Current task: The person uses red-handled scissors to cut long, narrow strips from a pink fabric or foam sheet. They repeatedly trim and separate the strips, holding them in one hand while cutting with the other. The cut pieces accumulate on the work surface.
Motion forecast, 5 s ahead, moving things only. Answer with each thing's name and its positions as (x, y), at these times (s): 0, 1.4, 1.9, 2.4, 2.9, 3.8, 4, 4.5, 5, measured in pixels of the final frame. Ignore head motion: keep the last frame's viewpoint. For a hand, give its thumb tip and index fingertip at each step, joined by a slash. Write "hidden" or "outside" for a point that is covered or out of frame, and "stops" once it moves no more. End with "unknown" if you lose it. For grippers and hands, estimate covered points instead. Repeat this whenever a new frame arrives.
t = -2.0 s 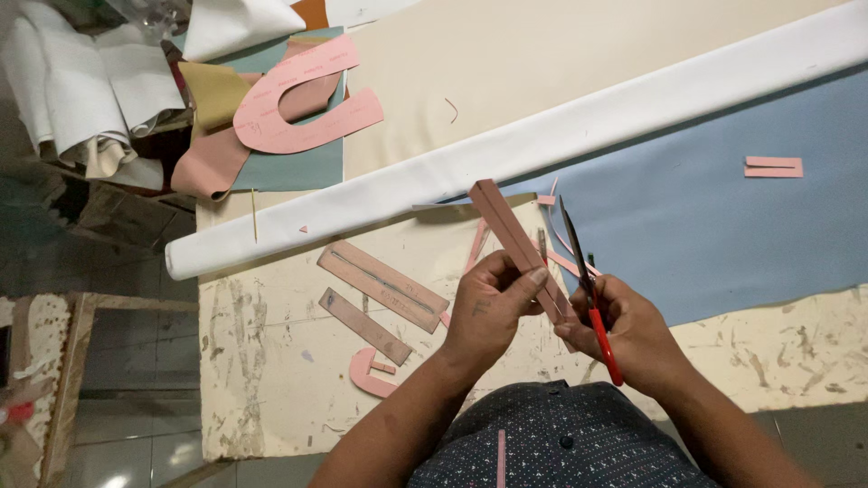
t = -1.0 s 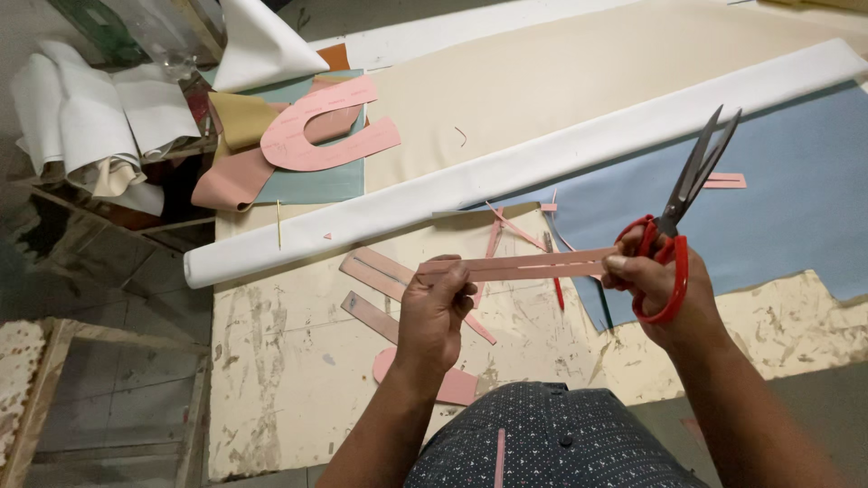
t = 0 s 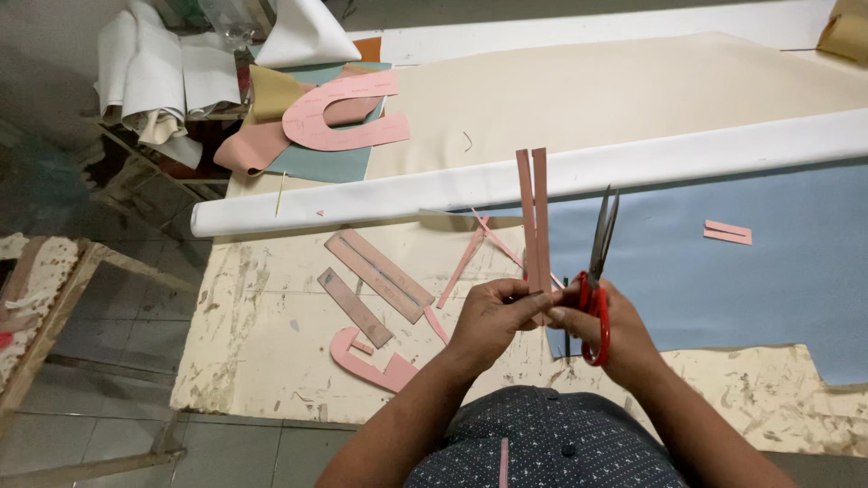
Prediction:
red-handled scissors: (594, 278) (589, 331) (586, 333) (585, 335) (588, 333) (588, 332) (587, 331) (589, 334) (580, 339)
long pink slit strip: (536, 237) (542, 181) (556, 177) (556, 182) (558, 182) (555, 184) (554, 184) (555, 187) (548, 198)
left hand: (547, 298)/(549, 301) (545, 261)/(548, 240) (560, 263)/(562, 250) (561, 265)/(564, 249) (563, 264)/(566, 250) (562, 267)/(567, 251) (561, 267)/(565, 253) (563, 266)/(567, 253) (554, 258)/(556, 240)
right hand: (553, 310)/(564, 302) (572, 351)/(564, 340) (570, 354)/(564, 343) (570, 354)/(566, 349) (573, 354)/(567, 348) (574, 358)/(570, 359) (573, 360)/(570, 359) (572, 360)/(570, 364) (563, 362)/(563, 362)

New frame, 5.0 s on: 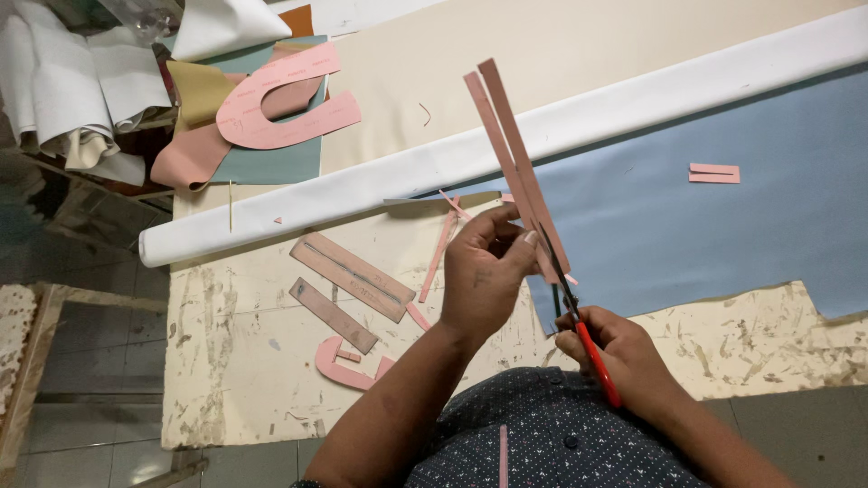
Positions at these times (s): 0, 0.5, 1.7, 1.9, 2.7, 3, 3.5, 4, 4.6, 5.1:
long pink slit strip: (519, 171) (529, 179) (531, 193) (538, 207) (540, 209) (541, 210) (549, 215) (556, 234) stops
left hand: (534, 236)/(534, 214) (544, 241)/(544, 222) (540, 234)/(537, 209) (548, 246)/(546, 221) (548, 244)/(547, 224) (549, 243)/(548, 223) (544, 237)/(547, 231) (553, 256)/(553, 257) stops
right hand: (558, 335)/(559, 333) (568, 329)/(563, 329) (561, 333)/(560, 336) (565, 330)/(561, 331) (568, 334)/(565, 338) (567, 333)/(568, 341) (562, 335)/(555, 330) (554, 326)/(551, 307) (557, 325)/(552, 313) (555, 325)/(555, 325)

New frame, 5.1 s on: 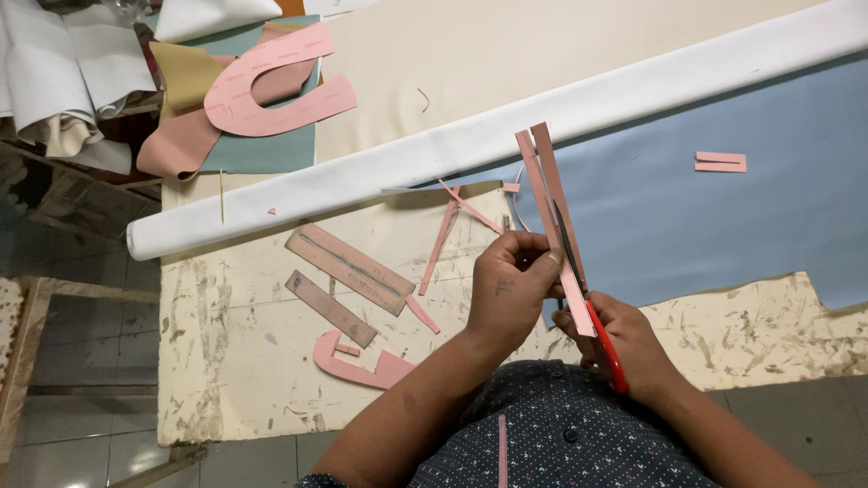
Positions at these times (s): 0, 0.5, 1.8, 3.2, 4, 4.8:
red-handled scissors: (585, 294) (587, 294) (603, 288) (586, 305) stops
long pink slit strip: (559, 228) (561, 228) (593, 210) (639, 208) (584, 153) (554, 174)
left hand: (557, 251)/(557, 247) (558, 251)/(558, 250) (594, 296)/(586, 283) (546, 262)/(528, 251) (553, 265)/(552, 256) (559, 272)/(558, 270)
right hand: (556, 317)/(556, 316) (559, 317)/(551, 301) (583, 305)/(578, 301) (565, 331)/(574, 330) (570, 326)/(559, 321) (571, 327)/(559, 325)

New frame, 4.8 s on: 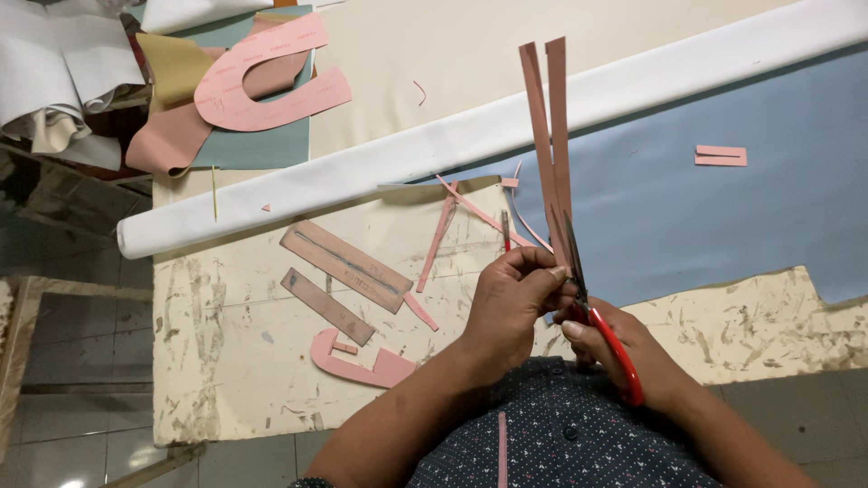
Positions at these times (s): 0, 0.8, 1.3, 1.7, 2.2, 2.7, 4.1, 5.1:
long pink slit strip: (553, 169) (548, 168) (539, 172) (533, 167) (530, 167) (528, 166) (532, 178) (527, 182)
left hand: (558, 268)/(557, 266) (558, 268)/(558, 266) (551, 255)/(550, 251) (551, 252)/(551, 251) (550, 252)/(552, 251) (548, 252)/(551, 249) (547, 238)/(545, 237) (540, 226)/(542, 223)

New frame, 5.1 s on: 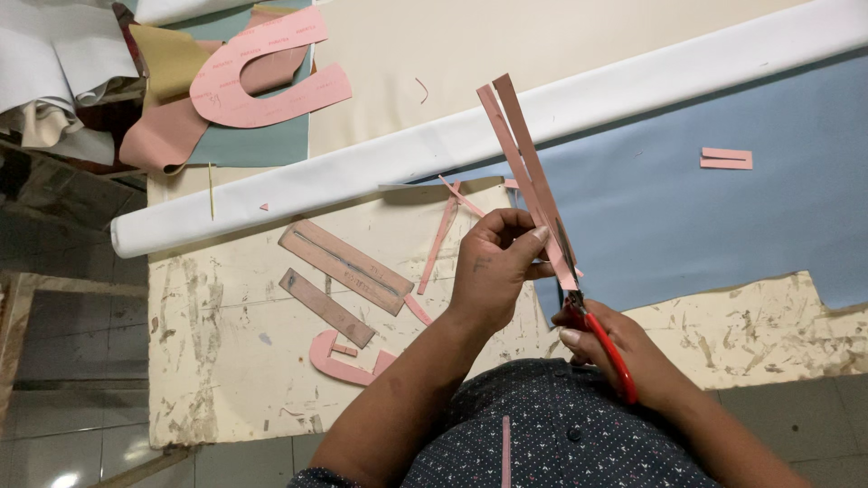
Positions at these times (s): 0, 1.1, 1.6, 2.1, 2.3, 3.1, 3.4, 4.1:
long pink slit strip: (530, 183) (552, 208) (558, 215) (564, 226) (564, 227) (566, 239) stops
left hand: (543, 229)/(545, 225) (560, 252)/(560, 249) (556, 246)/(555, 244) (566, 255)/(565, 255) stops
right hand: (566, 331)/(559, 321) (566, 323)/(565, 326) (563, 323)/(559, 313) (564, 317)/(556, 304) stops

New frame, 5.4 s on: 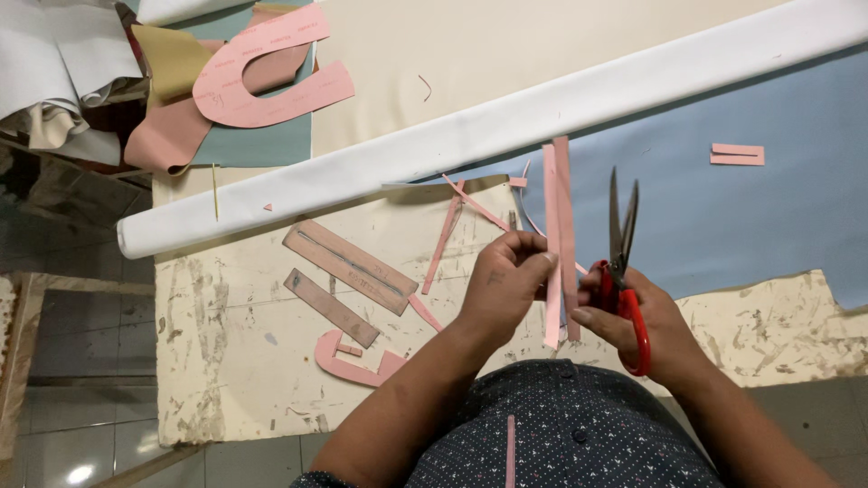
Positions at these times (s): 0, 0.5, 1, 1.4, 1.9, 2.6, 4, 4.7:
red-handled scissors: (620, 271) (611, 285) (593, 299) (595, 300) (591, 304) (589, 311) (592, 306) (667, 260)
long pink slit strip: (559, 241) (549, 238) (532, 214) (532, 216) (529, 222) (532, 228) (504, 215) (557, 268)
left hand: (552, 252)/(555, 250) (544, 250)/(546, 245) (524, 223)/(531, 223) (524, 226)/(525, 229) (520, 233)/(521, 232) (510, 240)/(520, 237) (502, 224)/(504, 224) (545, 279)/(541, 277)
right hand: (583, 313)/(588, 280) (588, 315)/(582, 302) (591, 315)/(585, 330) (609, 303)/(586, 337) (600, 301)/(591, 344) (594, 318)/(597, 350) (570, 332)/(580, 330) (603, 289)/(622, 279)

